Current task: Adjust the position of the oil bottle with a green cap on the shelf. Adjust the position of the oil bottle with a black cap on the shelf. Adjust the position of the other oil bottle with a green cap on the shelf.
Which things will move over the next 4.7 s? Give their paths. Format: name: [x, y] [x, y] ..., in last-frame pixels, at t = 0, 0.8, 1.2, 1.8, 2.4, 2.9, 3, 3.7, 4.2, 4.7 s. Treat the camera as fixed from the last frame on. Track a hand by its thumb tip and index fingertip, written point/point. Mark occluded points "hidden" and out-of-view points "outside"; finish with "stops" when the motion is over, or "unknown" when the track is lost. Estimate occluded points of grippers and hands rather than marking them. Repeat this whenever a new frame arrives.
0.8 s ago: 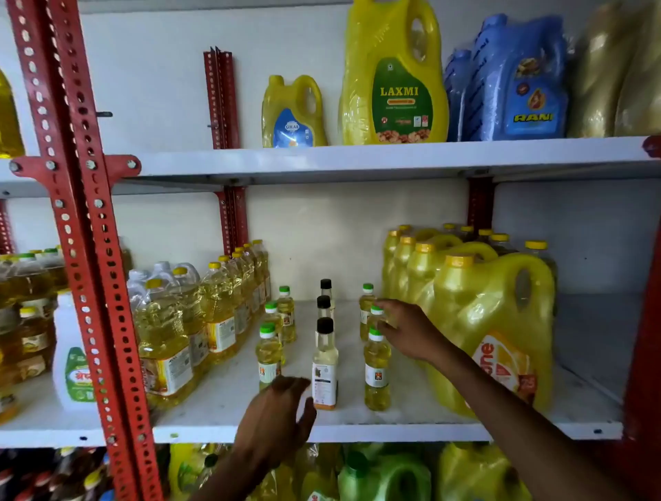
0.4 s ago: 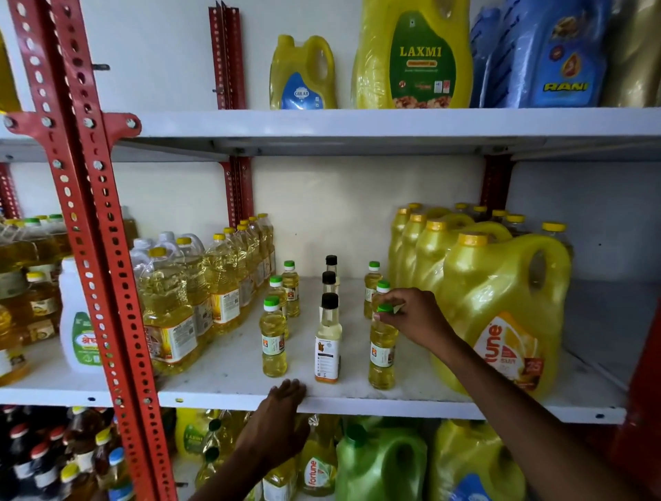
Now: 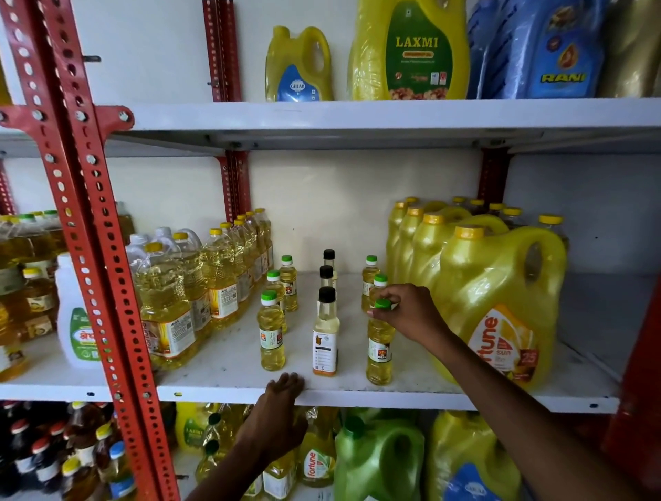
small oil bottle with black cap: [325, 337] [325, 337] [325, 337] [319, 340] [319, 346] [318, 346] [317, 347] [313, 350] stops
small oil bottle with green cap: [271, 333] [271, 333] [271, 333] [271, 333] [271, 333] [271, 333] [271, 333] [266, 335] [264, 341] [258, 347]
left hand: [308, 412]/[304, 368] [305, 414]/[302, 367] [294, 417]/[296, 368] [292, 417]/[293, 367] [292, 419]/[293, 368] [283, 421]/[285, 372] [268, 414]/[264, 366] [224, 429]/[230, 370] [222, 436]/[228, 368] [224, 437]/[228, 368]
right hand: [368, 314]/[376, 297] [369, 318]/[379, 300] [331, 299]/[318, 280] [306, 309]/[313, 292] [311, 313]/[309, 297] [306, 316]/[307, 292] [298, 313]/[303, 285] [251, 300]/[258, 294] [251, 316]/[255, 300] [243, 320]/[249, 305]

